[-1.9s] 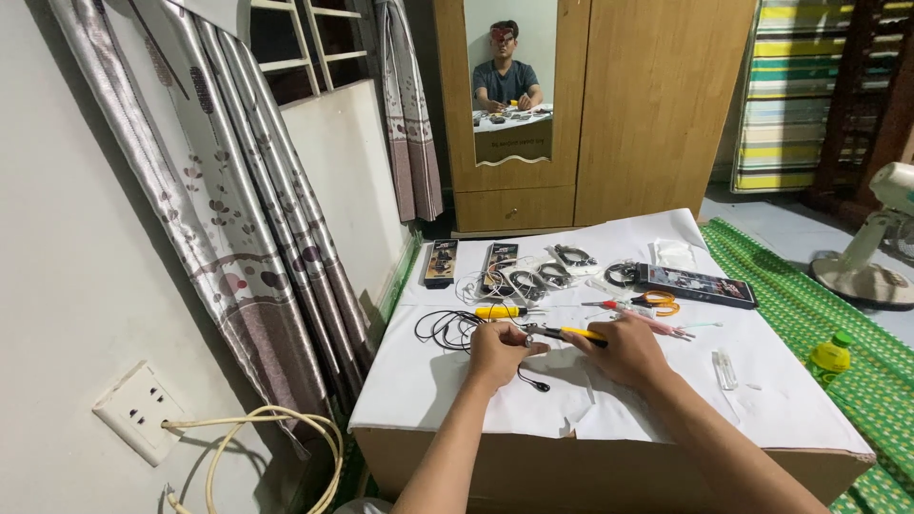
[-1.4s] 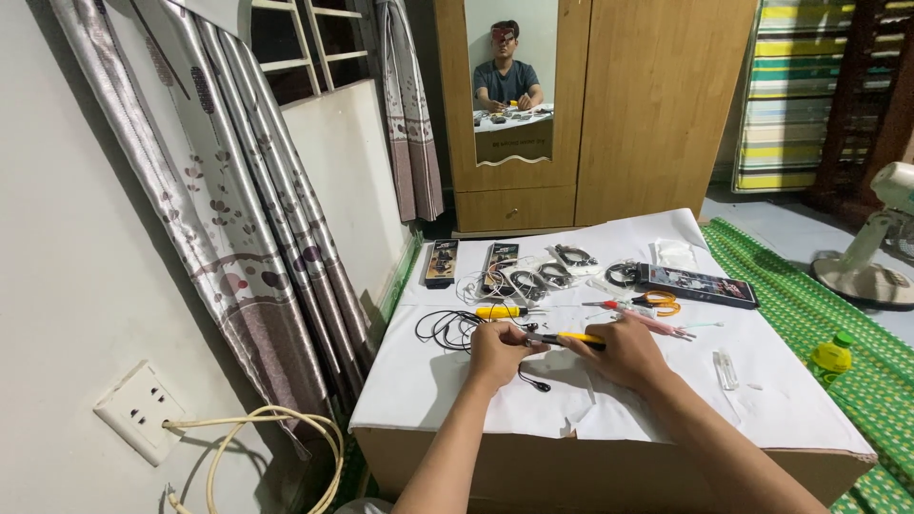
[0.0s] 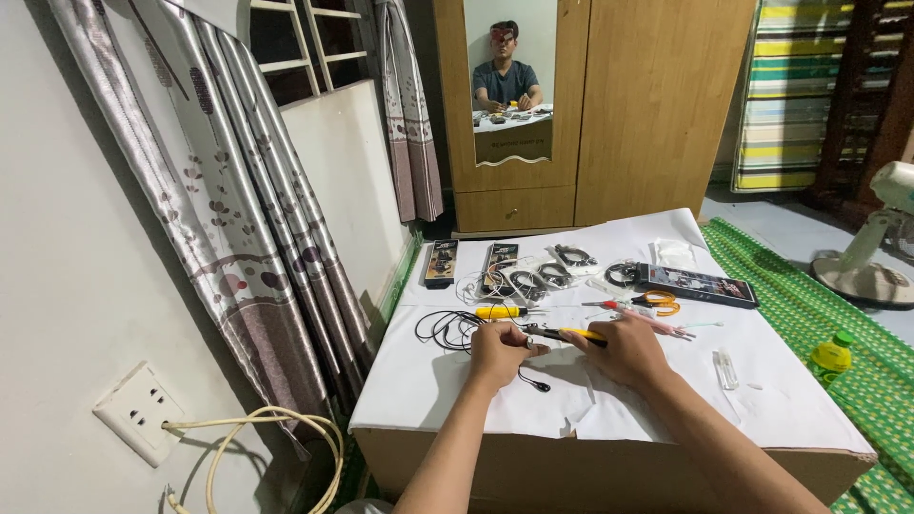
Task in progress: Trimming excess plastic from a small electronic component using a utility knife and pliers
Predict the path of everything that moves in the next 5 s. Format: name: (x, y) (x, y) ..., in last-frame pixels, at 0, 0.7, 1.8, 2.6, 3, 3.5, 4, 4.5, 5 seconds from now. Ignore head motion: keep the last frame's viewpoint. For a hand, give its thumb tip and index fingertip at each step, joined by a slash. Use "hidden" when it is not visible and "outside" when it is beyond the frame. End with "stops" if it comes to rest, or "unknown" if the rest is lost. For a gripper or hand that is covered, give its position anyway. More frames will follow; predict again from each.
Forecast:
left hand: (544, 352)/(531, 345) (541, 352)/(529, 343) (530, 350)/(529, 343) (541, 350)/(522, 347) (543, 347)/(520, 348) (538, 343)/(520, 346) (539, 341)/(529, 338) (529, 320)/(525, 333) (528, 354)/(516, 357)

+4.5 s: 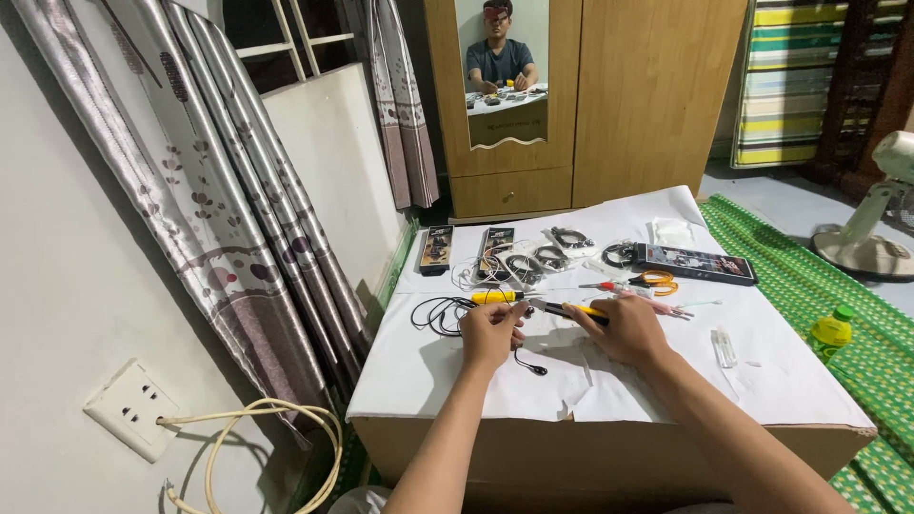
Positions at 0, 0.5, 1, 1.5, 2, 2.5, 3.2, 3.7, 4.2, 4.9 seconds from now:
left hand: (526, 305)/(521, 317) (525, 338)/(512, 342) (516, 332)/(517, 338) (500, 313)/(510, 319) (519, 318)/(518, 316) (516, 285)/(514, 287) (517, 292)/(520, 299) (511, 285)/(517, 305) (507, 291)/(519, 312) (508, 296)/(523, 309)

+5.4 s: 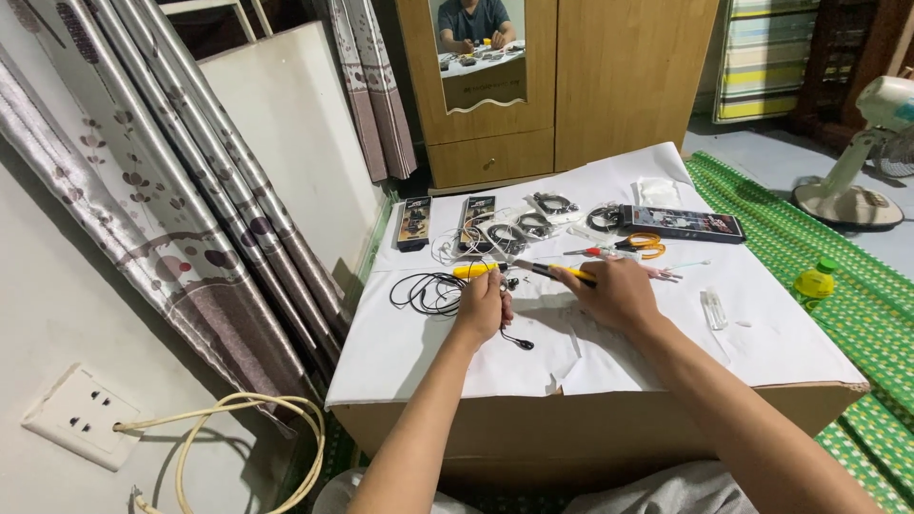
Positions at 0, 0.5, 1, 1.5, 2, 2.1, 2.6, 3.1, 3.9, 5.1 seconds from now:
left hand: (494, 268)/(511, 292) (494, 267)/(511, 287) (495, 268)/(511, 290) (496, 267)/(511, 291) (496, 267)/(511, 289) (496, 265)/(509, 287) (487, 255)/(501, 277) (492, 249)/(505, 270) (505, 250)/(514, 279) (508, 247)/(511, 274)
right hand: (560, 272)/(578, 287) (559, 281)/(577, 292) (560, 279)/(577, 287) (558, 284)/(573, 290) (559, 283)/(573, 288) (558, 282)/(575, 294) (563, 265)/(592, 283) (547, 277)/(570, 277) (552, 263)/(572, 268) (553, 275)/(582, 272)

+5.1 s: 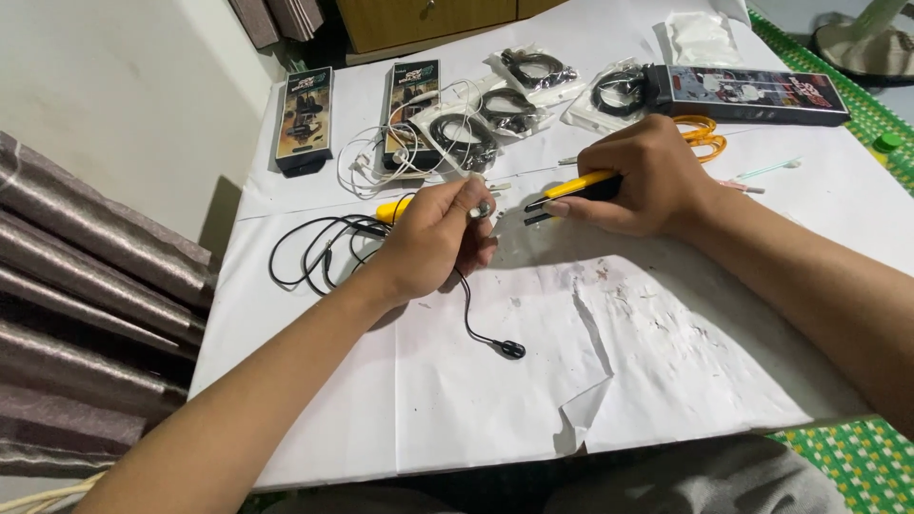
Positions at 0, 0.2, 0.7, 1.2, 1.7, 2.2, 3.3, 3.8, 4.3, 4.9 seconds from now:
yellow and black utility knife: (580, 188) (585, 182) (583, 177) (584, 174) (586, 171) (586, 175) (609, 163) (596, 194) (596, 191) (593, 199)
left hand: (480, 172)/(489, 219) (473, 174)/(492, 214) (473, 181)/(498, 211) (474, 178)/(496, 204) (478, 186)/(495, 205) (479, 188)/(486, 214) (508, 212)/(479, 240) (515, 217)/(476, 245) (517, 223)/(473, 252) (517, 219)/(496, 215)
right hand: (556, 210)/(598, 197) (562, 196)/(603, 190) (562, 189)/(606, 185) (562, 185)/(605, 185) (562, 182)/(605, 182) (561, 190)/(607, 184) (580, 167)/(598, 186) (576, 209)/(614, 205) (576, 203)/(603, 194) (571, 212)/(604, 206)

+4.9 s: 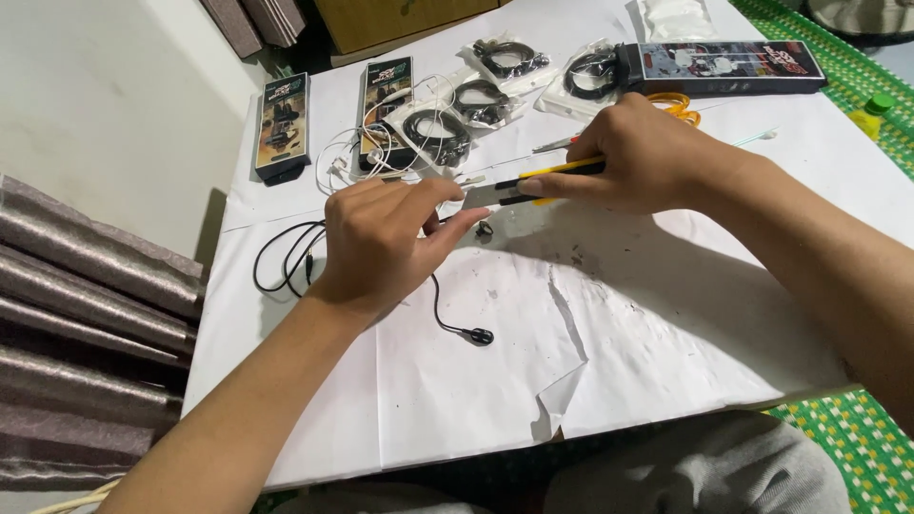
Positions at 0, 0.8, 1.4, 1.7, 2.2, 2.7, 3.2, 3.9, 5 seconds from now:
yellow and black utility knife: (560, 176) (544, 195) (467, 196) (427, 239) (469, 289) (465, 288) (465, 282) (481, 232) (585, 125)
black wired earphones: (307, 260) (307, 260) (307, 260) (307, 260) (343, 262) (342, 262) (343, 260) (329, 260) (318, 269)
left hand: (480, 200)/(459, 198) (498, 210)/(457, 138) (405, 160)/(440, 167) (381, 146)/(426, 182) (476, 198)/(511, 244) (472, 201)/(505, 239) (475, 195)/(506, 238) (429, 166)/(443, 175) (451, 200)/(451, 205)
right hand: (538, 190)/(573, 182) (526, 161)/(528, 212) (512, 189)/(508, 197) (510, 207)/(526, 203) (510, 188)/(534, 204) (511, 192)/(528, 218) (515, 180)/(530, 212) (516, 163)/(510, 190) (555, 117)/(549, 146)

